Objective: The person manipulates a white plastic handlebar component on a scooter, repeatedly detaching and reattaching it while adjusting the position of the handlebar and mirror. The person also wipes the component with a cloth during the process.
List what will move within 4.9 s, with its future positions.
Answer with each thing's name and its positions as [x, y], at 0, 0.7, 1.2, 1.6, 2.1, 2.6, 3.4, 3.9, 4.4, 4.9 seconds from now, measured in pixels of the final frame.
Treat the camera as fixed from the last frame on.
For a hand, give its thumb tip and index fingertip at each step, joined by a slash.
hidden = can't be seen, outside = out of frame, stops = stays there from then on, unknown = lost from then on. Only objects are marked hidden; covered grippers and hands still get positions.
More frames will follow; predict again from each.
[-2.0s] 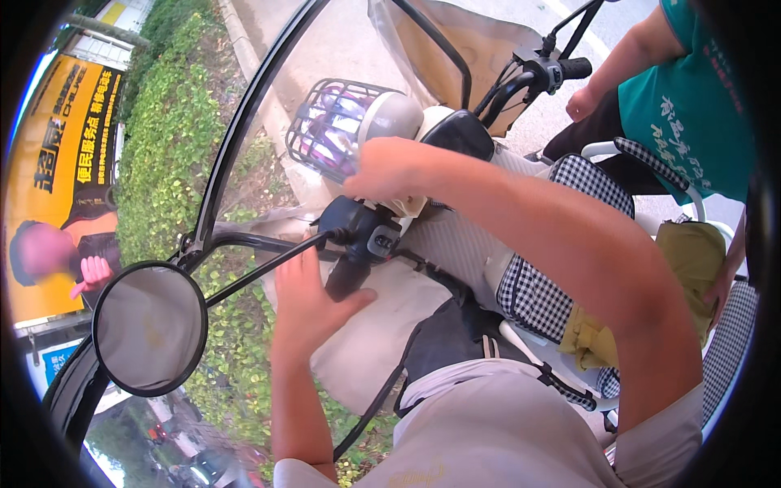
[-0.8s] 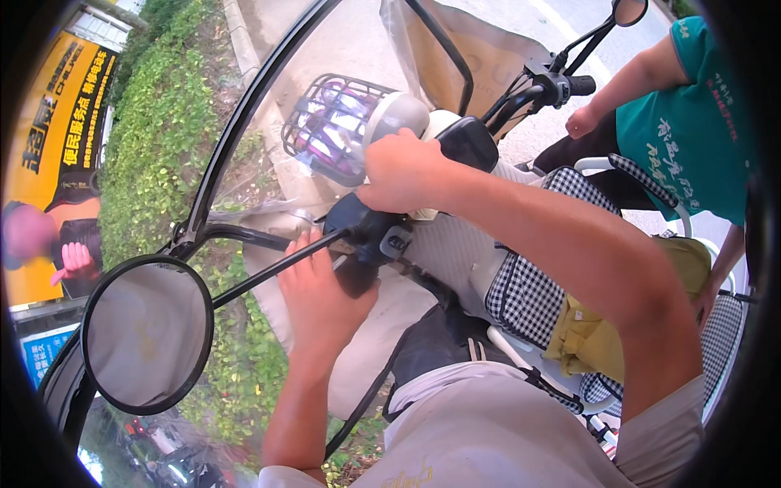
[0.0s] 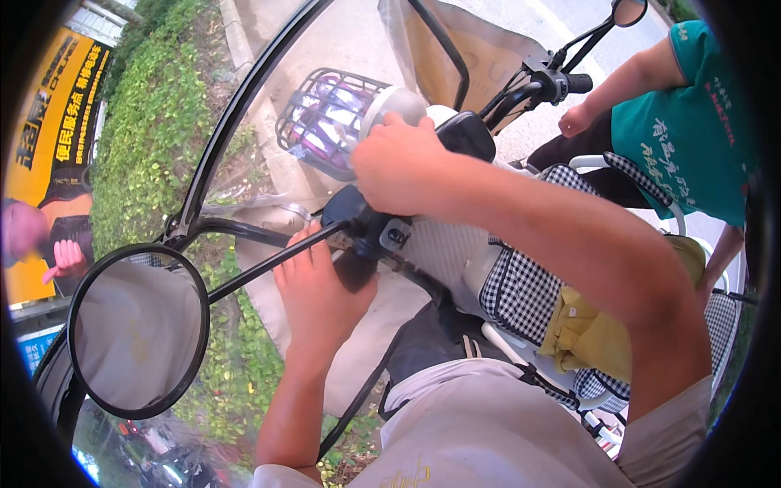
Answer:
left hand: [365, 275]/[318, 224] [372, 276]/[318, 221] [375, 275]/[320, 218] [374, 275]/[320, 219] [375, 274]/[318, 220] [374, 274]/[323, 220] [365, 277]/[327, 241] [369, 277]/[322, 230] [375, 276]/[321, 220] [318, 166]/[326, 159]
right hand: [373, 184]/[390, 175] [370, 178]/[384, 169] [369, 173]/[391, 176] [368, 182]/[392, 179] [364, 176]/[393, 171] [361, 182]/[394, 173] [371, 184]/[383, 179] [372, 185]/[384, 181] [367, 187]/[387, 183] [373, 142]/[401, 154]

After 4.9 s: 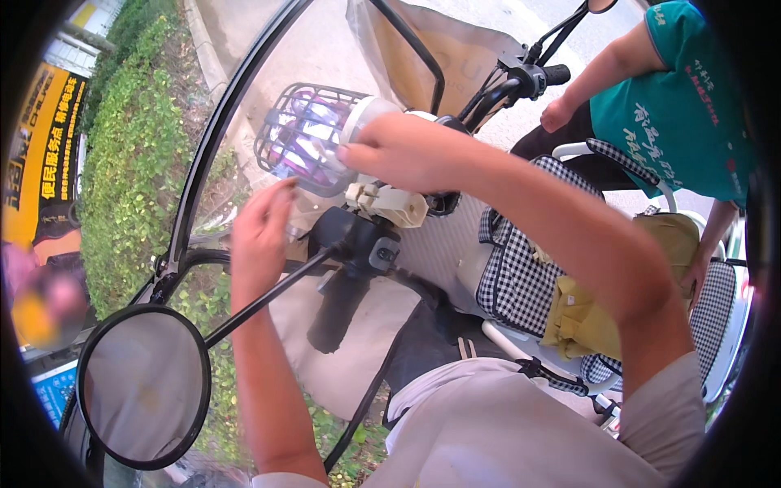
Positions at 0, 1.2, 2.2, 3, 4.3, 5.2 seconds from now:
cream plastic phone holder cradle: [543, 255] [543, 255] [543, 255] [528, 242] [436, 288] [433, 301]
left hand: [297, 195]/[304, 185] [341, 220]/[361, 191] [334, 229]/[351, 195] [246, 288]/[233, 267] [419, 286]/[423, 280] [411, 287]/[421, 285]
right hand: [348, 165]/[379, 173] [398, 246]/[409, 208] [395, 255]/[407, 209] [532, 261]/[540, 230] [436, 196]/[428, 186] [449, 205]/[441, 191]

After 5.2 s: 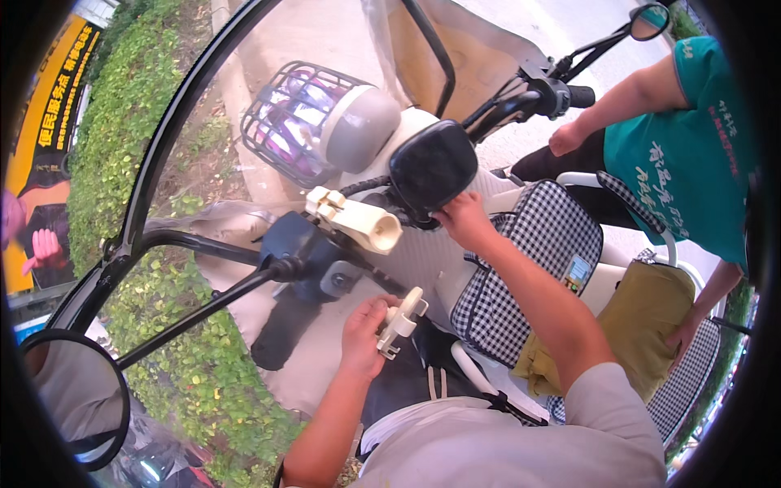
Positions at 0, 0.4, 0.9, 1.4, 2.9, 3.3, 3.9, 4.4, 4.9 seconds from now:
cream plastic phone holder cradle: [402, 321] [455, 320] [457, 332] [424, 313] [425, 237] [479, 216] [427, 209] [460, 204] [459, 203]
cream plastic clamp arm with socket: [354, 220] [354, 220] [354, 220] [354, 220] [349, 215] [349, 220] [341, 217] [338, 227] [336, 225]
small cream plastic knob nut: hidden [475, 255] [450, 265] [429, 206] hidden hidden hidden hidden hidden
left hand: [380, 302]/[392, 302] [427, 291]/[436, 281] [441, 296]/[441, 252] [404, 278]/[410, 246] [362, 233]/[415, 202] [360, 236]/[396, 198] [365, 232]/[406, 191] [363, 235]/[419, 187] [355, 241]/[410, 192]
right hand: [438, 217]/[432, 200] [487, 261]/[470, 241] [466, 281]/[458, 263] [433, 225]/[425, 193] [400, 290]/[447, 181] [437, 295]/[498, 150] [407, 280]/[415, 156] [411, 288]/[429, 146] [417, 285]/[428, 145]

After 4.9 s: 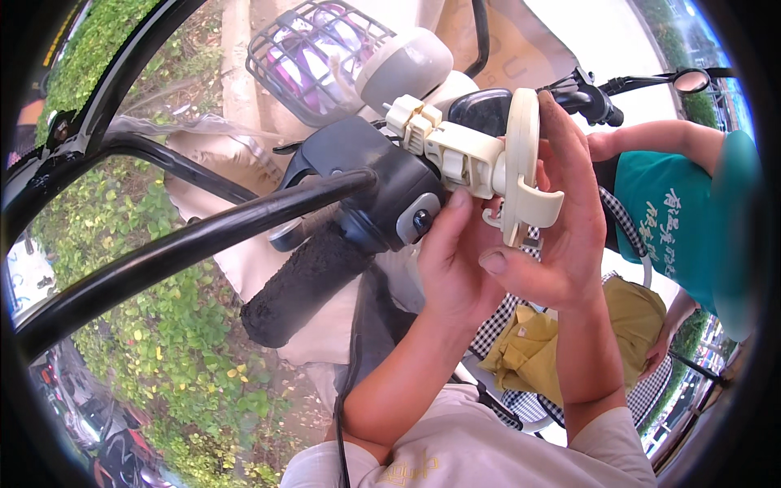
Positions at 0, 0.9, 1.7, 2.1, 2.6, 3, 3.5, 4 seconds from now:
cream plastic phone holder cradle: [522, 171] [519, 172] [516, 168] [518, 172] [517, 181] [507, 180] [460, 167] [460, 154]
cream plastic clamp arm with socket: [444, 145] [443, 147] [443, 137] [445, 144] [438, 143] [438, 137] [412, 127] [414, 126]
left hand: [423, 180]/[490, 142] [428, 192]/[479, 156] [437, 189]/[476, 157] [428, 198]/[470, 170] [443, 180]/[479, 161] [416, 172]/[475, 140] [396, 169]/[456, 133] [413, 157]/[447, 127]
right hand: [493, 247]/[547, 97] [487, 254]/[544, 99] [480, 254]/[545, 100] [474, 257]/[550, 106] [457, 262]/[567, 119] [480, 273]/[581, 123] [456, 245]/[513, 153] [453, 232]/[511, 157]

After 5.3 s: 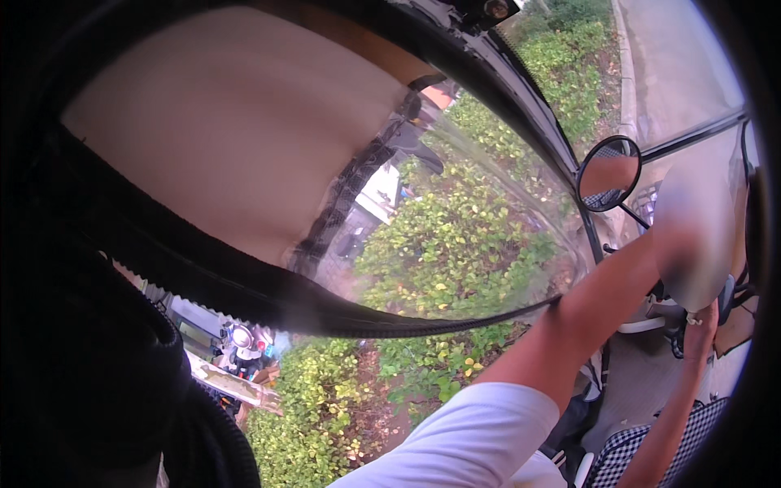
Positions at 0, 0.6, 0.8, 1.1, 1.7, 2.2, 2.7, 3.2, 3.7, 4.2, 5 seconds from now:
left hand: [692, 266]/[704, 247] [678, 292]/[694, 282] [679, 294]/[694, 285] [679, 294]/[694, 285] [676, 294]/[694, 288] [681, 299]/[700, 291] [677, 296]/[695, 288] [677, 296]/[694, 288] [668, 289]/[688, 283] [665, 287]/[687, 282] [663, 281]/[681, 278]
right hand: [711, 301]/[705, 283] [713, 307]/[710, 286] [703, 314]/[717, 288] [686, 313]/[712, 291] [687, 306]/[713, 279] [695, 302]/[715, 282] [693, 301]/[713, 282] [692, 298]/[711, 278] [671, 296]/[704, 274] [666, 305]/[704, 275] [669, 301]/[696, 268]

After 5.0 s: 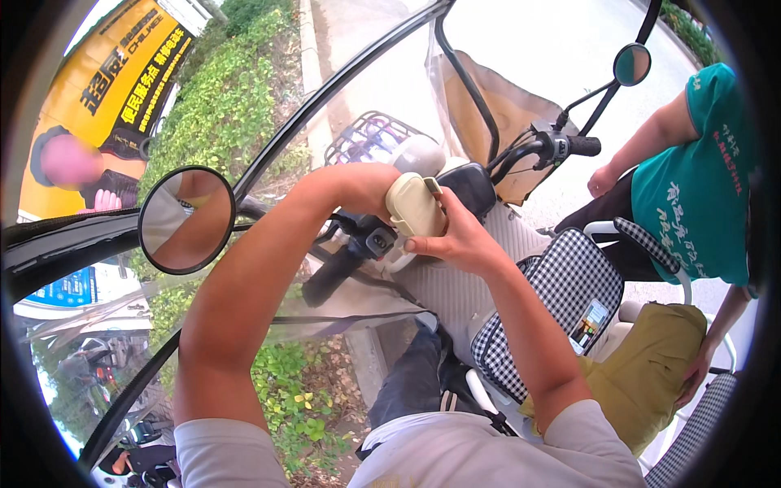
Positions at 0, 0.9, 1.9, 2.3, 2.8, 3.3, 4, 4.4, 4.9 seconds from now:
cream plastic phone holder cradle: [415, 206] [414, 206] [408, 213] [407, 214] [405, 210] [442, 204] [450, 193] stops
left hand: [385, 232]/[407, 212] [389, 229]/[418, 204] [383, 227]/[408, 207] [387, 229]/[411, 208] [390, 232]/[414, 212] [416, 228]/[433, 207] [428, 217]/[445, 200] [436, 209]/[449, 191] [426, 217]/[443, 200]
right hand: [402, 250]/[420, 192] [403, 241]/[422, 188] [399, 246]/[421, 192] [401, 246]/[421, 193] [404, 244]/[422, 194] [441, 230]/[459, 190] [451, 217]/[466, 183] [456, 213]/[466, 180] [451, 218]/[465, 184]

